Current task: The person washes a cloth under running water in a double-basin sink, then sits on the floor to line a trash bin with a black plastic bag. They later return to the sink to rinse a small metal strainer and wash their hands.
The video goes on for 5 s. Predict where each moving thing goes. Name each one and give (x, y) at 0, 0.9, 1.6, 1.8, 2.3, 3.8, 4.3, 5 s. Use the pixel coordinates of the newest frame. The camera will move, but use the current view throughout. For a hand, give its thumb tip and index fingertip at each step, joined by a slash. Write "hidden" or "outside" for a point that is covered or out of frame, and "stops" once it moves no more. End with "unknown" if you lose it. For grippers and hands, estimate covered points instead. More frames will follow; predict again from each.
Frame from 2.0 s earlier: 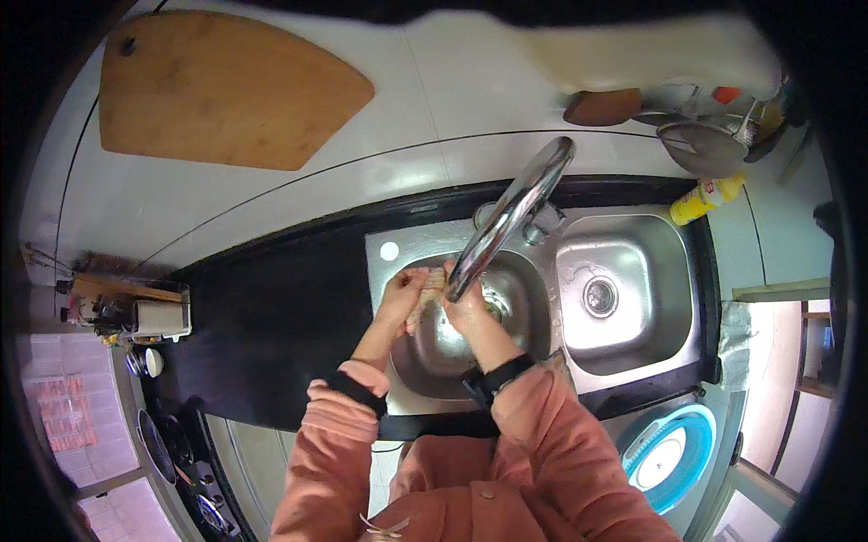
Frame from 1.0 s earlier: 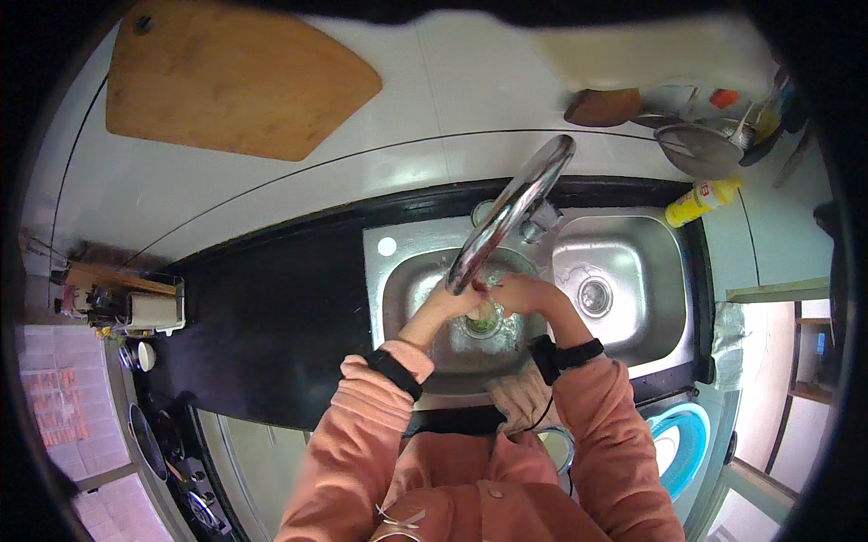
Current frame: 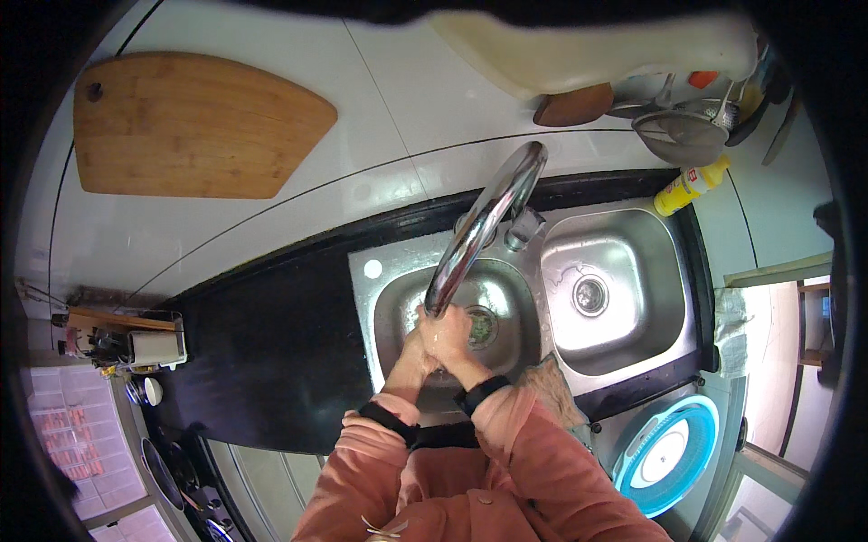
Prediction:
beige dishcloth with pink edging: (437, 339) (438, 330) (435, 328) (435, 330) (466, 319) (419, 328) (454, 303) (448, 336)
left hand: (435, 310)/(447, 311) (434, 303)/(450, 299) (434, 305)/(447, 301) (427, 308)/(446, 301) (461, 303)/(457, 299) (417, 307)/(429, 307) (440, 282)/(444, 282) (446, 296)/(457, 300)
right hand: (420, 311)/(427, 312) (419, 315)/(430, 309) (399, 324)/(417, 325) (415, 316)/(425, 309) (480, 288)/(491, 301) (399, 325)/(413, 324) (475, 283)/(483, 298) (446, 293)/(449, 291)

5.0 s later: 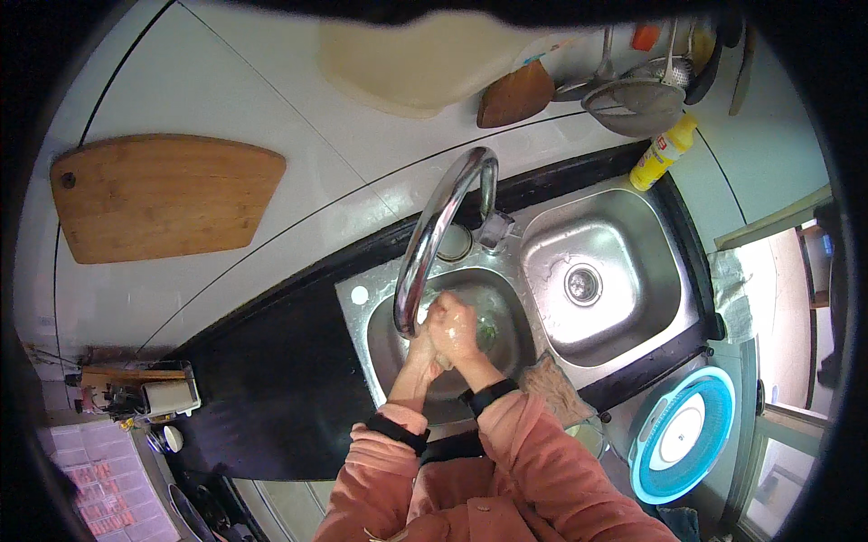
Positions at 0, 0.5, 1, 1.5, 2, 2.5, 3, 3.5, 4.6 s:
beige dishcloth with pink edging: (442, 350) (437, 317) (420, 343) (454, 314) (404, 335) (435, 332) (450, 326) (451, 353) (436, 386)
left hand: (434, 310)/(446, 312) (427, 315)/(426, 309) (414, 325)/(425, 316) (440, 309)/(437, 306) (387, 313)/(410, 310) (428, 325)/(445, 317) (434, 301)/(449, 300) (433, 342)/(452, 347) (441, 379)/(442, 381)
right hand: (433, 308)/(436, 305) (449, 321)/(462, 314) (407, 338)/(414, 334) (467, 284)/(465, 302) (387, 340)/(399, 332) (421, 331)/(433, 327) (477, 259)/(484, 226) (433, 345)/(433, 337) (447, 356)/(436, 370)

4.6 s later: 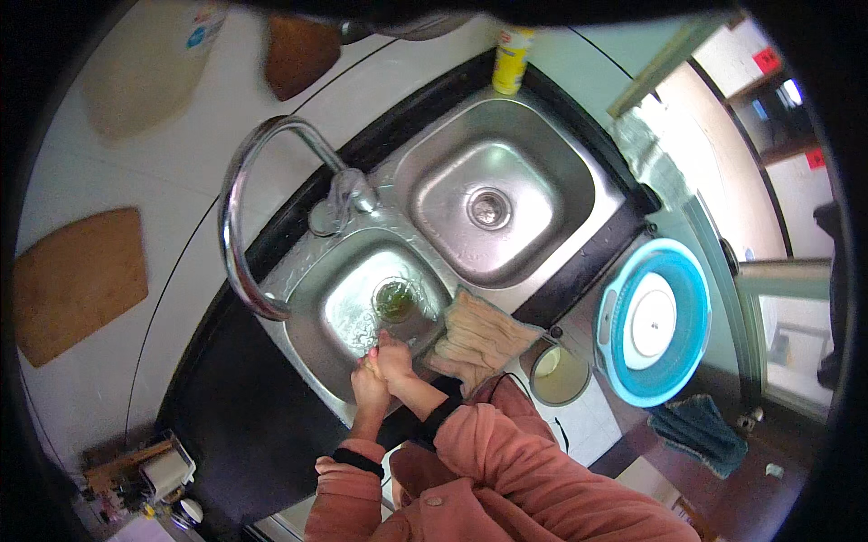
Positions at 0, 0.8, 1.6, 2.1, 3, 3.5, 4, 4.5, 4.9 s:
beige dishcloth with pink edging: (376, 362) (379, 374) (397, 444) (427, 463) (395, 407) (409, 400) (392, 415) stops
clear plastic bag with red print: hidden (566, 353) (566, 353) (566, 353) (566, 353) (566, 353) (594, 352) (589, 368) (566, 373)
left hand: (374, 354)/(379, 355) (374, 366)/(382, 360) (378, 452)/(378, 441) (405, 478)/(400, 471) (389, 437)/(376, 418) (408, 426)/(393, 399) (579, 354)/(568, 339) (566, 363)/(561, 360) (549, 385)/(548, 378)
right hand: (375, 329)/(373, 346) (387, 330)/(378, 343) (420, 442)/(417, 428) (451, 462)/(456, 447) (406, 424)/(397, 404) (466, 435)/(462, 415) (593, 435)/(596, 424) (587, 389)/(601, 365) (577, 380)/(581, 364)

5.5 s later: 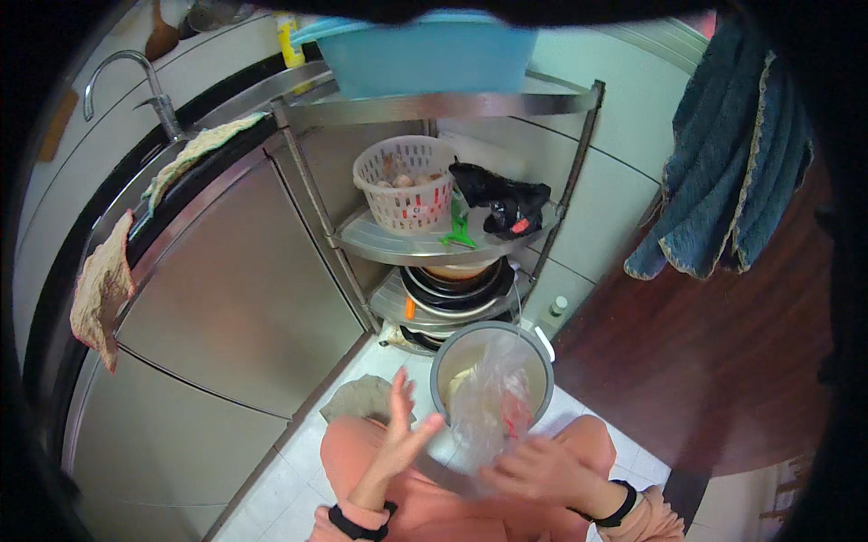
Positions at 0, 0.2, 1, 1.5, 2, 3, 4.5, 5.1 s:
clear plastic bag with red print: (488, 406) (484, 436) (491, 413) (521, 409) (642, 438) (625, 450) hidden hidden
roll of black trash bags: (502, 199) (502, 199) (502, 199) (502, 199) (502, 199) (551, 221) (537, 181) (545, 178)
left hand: (440, 421)/(408, 373) (463, 393)/(458, 359) (417, 401)/(417, 407) (524, 488)/(537, 466) (513, 253)/(463, 221) (530, 249)/(540, 224) (428, 235)/(421, 229) (403, 249)/(399, 242)
right hand: (513, 479)/(494, 470) (498, 513)/(480, 506) (585, 422)/(595, 403) (532, 475)/(545, 424) (682, 466)/(691, 461) (622, 481)/(635, 473) (466, 233)/(477, 216) (518, 232)/(510, 222)

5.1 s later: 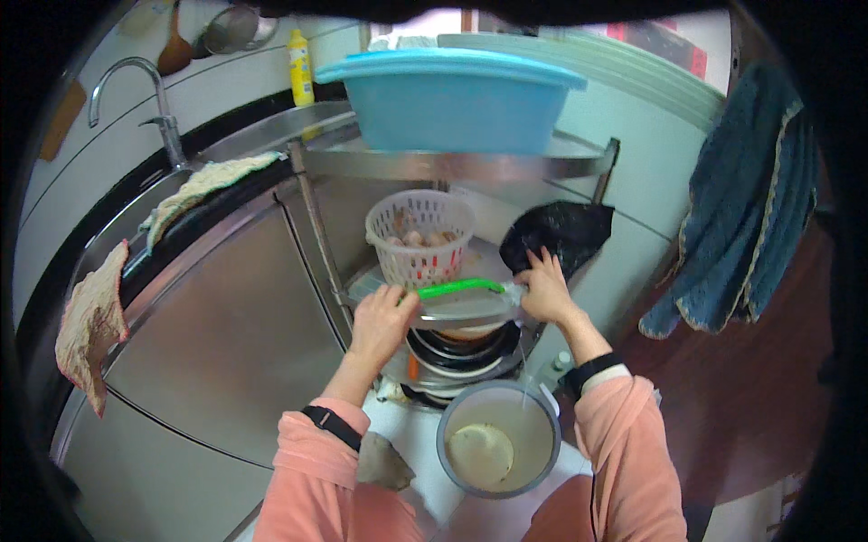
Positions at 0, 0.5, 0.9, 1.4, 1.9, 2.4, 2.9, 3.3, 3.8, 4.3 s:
roll of black trash bags: (556, 237) (565, 242) (565, 255) (564, 260) (574, 269) (564, 310) (547, 325) (542, 336) (549, 347) (550, 355)
green vegetable peeler: (457, 287) (444, 290) (449, 287) (483, 278) (485, 269) (476, 278) stops
left hand: (414, 309)/(411, 303) (405, 312)/(410, 300) (412, 313)/(414, 309) (451, 304)/(453, 299) (501, 292)/(490, 283) (539, 324)/(527, 330) (547, 365)/(537, 348) (529, 355)/(535, 355) (540, 379)/(539, 361) (505, 448)/(506, 422)
right hand: (528, 292)/(519, 281) (555, 282)/(559, 253) (557, 284)/(567, 272) (560, 293)/(565, 283) (564, 296)/(575, 292) (577, 340)/(576, 345) (567, 351)/(563, 341) (553, 361)/(558, 345) (561, 319)/(560, 317) (574, 318)/(567, 314)

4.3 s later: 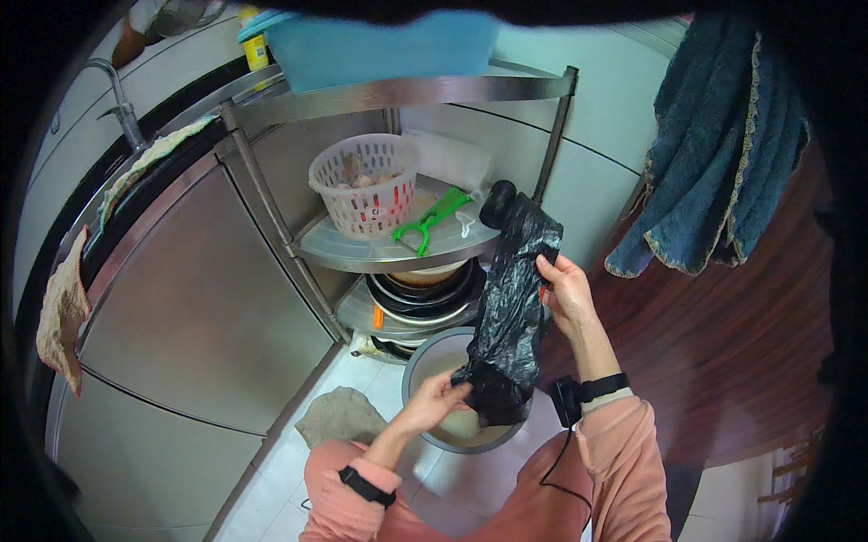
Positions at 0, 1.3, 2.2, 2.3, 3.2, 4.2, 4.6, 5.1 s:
roll of black trash bags: (513, 298) (477, 287) (510, 281) (512, 282) (512, 282) (496, 240) (508, 237) (521, 254)
left hand: (469, 400)/(472, 371) (470, 316)/(465, 290) (496, 259)/(500, 258) (500, 263)/(497, 258) (494, 286)/(483, 270) (494, 235)/(493, 256) (503, 239)/(504, 255) (495, 239)/(499, 261)
right hand: (538, 258)/(530, 254) (510, 319)/(502, 304) (526, 277)/(512, 272) (529, 275)/(517, 272) (530, 244)/(526, 244) (520, 279)/(522, 274) (541, 296)/(542, 290) (591, 328)/(591, 319)

